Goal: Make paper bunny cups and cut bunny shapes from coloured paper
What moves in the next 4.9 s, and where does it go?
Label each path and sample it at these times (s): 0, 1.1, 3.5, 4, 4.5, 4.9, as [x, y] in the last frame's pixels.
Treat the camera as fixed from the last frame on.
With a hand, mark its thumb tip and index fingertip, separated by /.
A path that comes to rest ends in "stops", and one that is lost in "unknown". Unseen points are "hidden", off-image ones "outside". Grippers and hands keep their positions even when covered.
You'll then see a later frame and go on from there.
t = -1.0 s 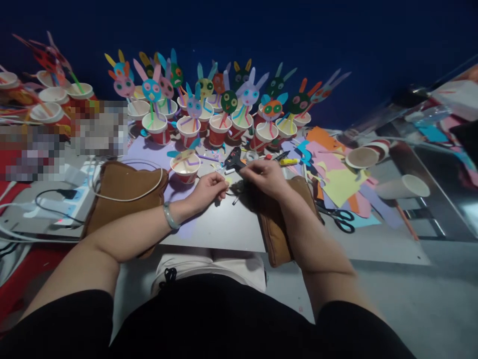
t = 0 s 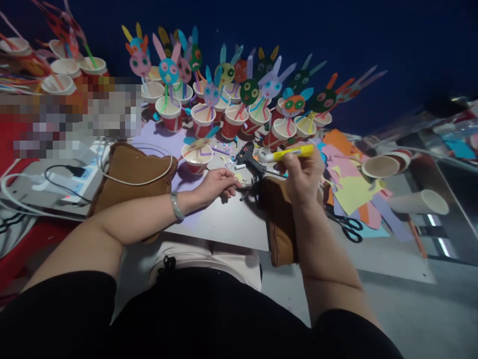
yellow glue pen: [290, 154] [254, 176] [264, 168] [403, 199] [342, 174] [293, 154]
right hand: [287, 151]/[286, 151] [241, 180]/[243, 175] [277, 161]/[253, 170] [419, 184]/[390, 194] unknown

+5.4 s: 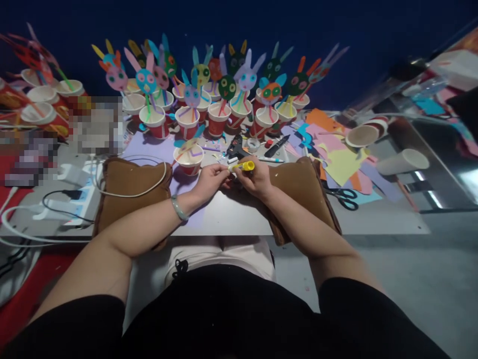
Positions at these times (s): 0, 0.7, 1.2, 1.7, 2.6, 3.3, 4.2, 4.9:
small pale yellow paper piece: [231, 170] [230, 169] [232, 169] [229, 168] [227, 166] [227, 166] [232, 172] [261, 229]
yellow glue pen: [245, 167] [245, 159] [250, 157] [250, 159] [243, 162] [251, 159] [266, 148] [245, 158]
left hand: [234, 170]/[231, 173] [233, 169]/[231, 173] [233, 169]/[231, 171] [232, 169]/[231, 172] [231, 167]/[230, 171] [233, 167]/[229, 170] [234, 172]/[232, 175] [254, 232]/[260, 233]
right hand: [234, 169]/[237, 165] [238, 162]/[240, 161] [241, 160]/[243, 159] [241, 163]/[241, 158] [236, 166]/[236, 162] [241, 163]/[238, 159] [254, 149]/[254, 147] [227, 168]/[232, 175]

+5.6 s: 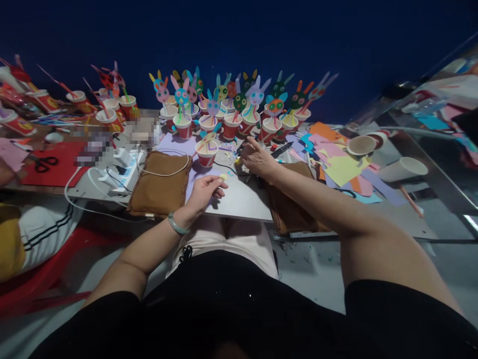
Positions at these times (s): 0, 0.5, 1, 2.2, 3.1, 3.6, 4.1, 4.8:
small pale yellow paper piece: [223, 177] [224, 173] [226, 175] [226, 173] [223, 181] [232, 158] [236, 141] [248, 142]
red cup with yellow blue-eared bunny: [207, 151] [207, 151] [207, 151] [207, 151] [207, 151] [207, 151] [219, 152] [237, 153]
left hand: [227, 178]/[223, 181] [227, 173]/[223, 177] [225, 178]/[226, 179] [228, 174]/[220, 174] [220, 182]/[219, 184] [211, 158]/[195, 139] unknown
right hand: [246, 159]/[238, 166] [231, 172]/[228, 174] [232, 175]/[229, 176] [227, 171]/[231, 176] [225, 181]/[226, 183] [231, 159]/[237, 162] [234, 141]/[239, 144] [249, 144]/[250, 143]

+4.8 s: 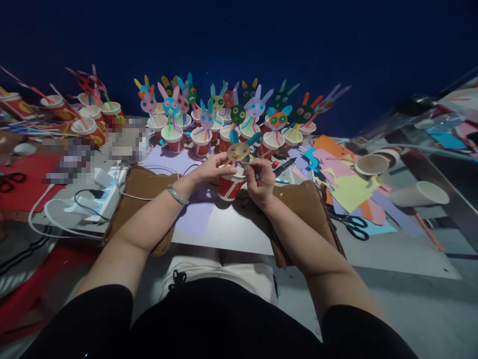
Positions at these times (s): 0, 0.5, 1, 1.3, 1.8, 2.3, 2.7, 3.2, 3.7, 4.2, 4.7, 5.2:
small pale yellow paper piece: [245, 165] [240, 171] hidden hidden hidden [244, 168] [240, 171] [238, 174] [237, 175] [237, 173] [243, 170] [243, 165]
right hand: [246, 167]/[247, 166] [239, 173]/[240, 170] [240, 173]/[241, 171] [244, 171]/[244, 167] [245, 168]/[245, 166] [244, 165]/[250, 168] [238, 169]/[245, 172] [237, 172]/[245, 174] [236, 172]/[245, 171] [233, 171]/[241, 175] [237, 168]/[246, 172] [247, 157]/[246, 169]

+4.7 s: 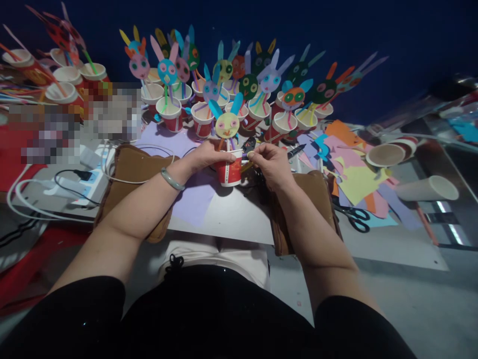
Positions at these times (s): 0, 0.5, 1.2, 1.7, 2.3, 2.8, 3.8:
red cup with yellow blue-eared bunny: [229, 163] [229, 159] [229, 159] [229, 161] [228, 159] [230, 163] [199, 116]
left hand: [237, 158]/[234, 152] [236, 155]/[234, 149] [235, 155]/[234, 150] [236, 157]/[234, 151] [236, 155]/[234, 150] [238, 158]/[235, 153] [215, 105]/[208, 114]
right hand: [243, 152]/[252, 157] [257, 139]/[252, 153] [253, 143]/[249, 155] [245, 147]/[248, 158] [257, 137]/[250, 156] [245, 149]/[247, 158] [316, 123]/[316, 118]

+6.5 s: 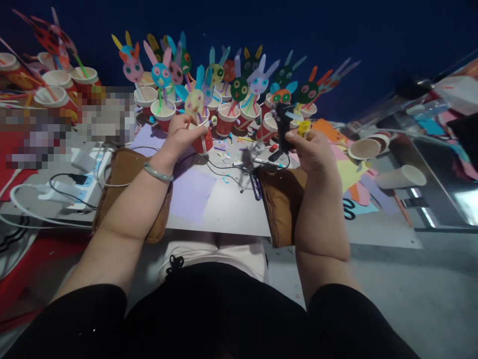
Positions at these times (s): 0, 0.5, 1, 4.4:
yellow glue pen: [302, 128] [233, 172] [234, 167] [236, 163]
black hot glue gun: [283, 128] [222, 170] stops
right hand: [282, 131]/[287, 137] [232, 176]/[237, 174] [227, 176]/[233, 159] [240, 146]/[251, 145]

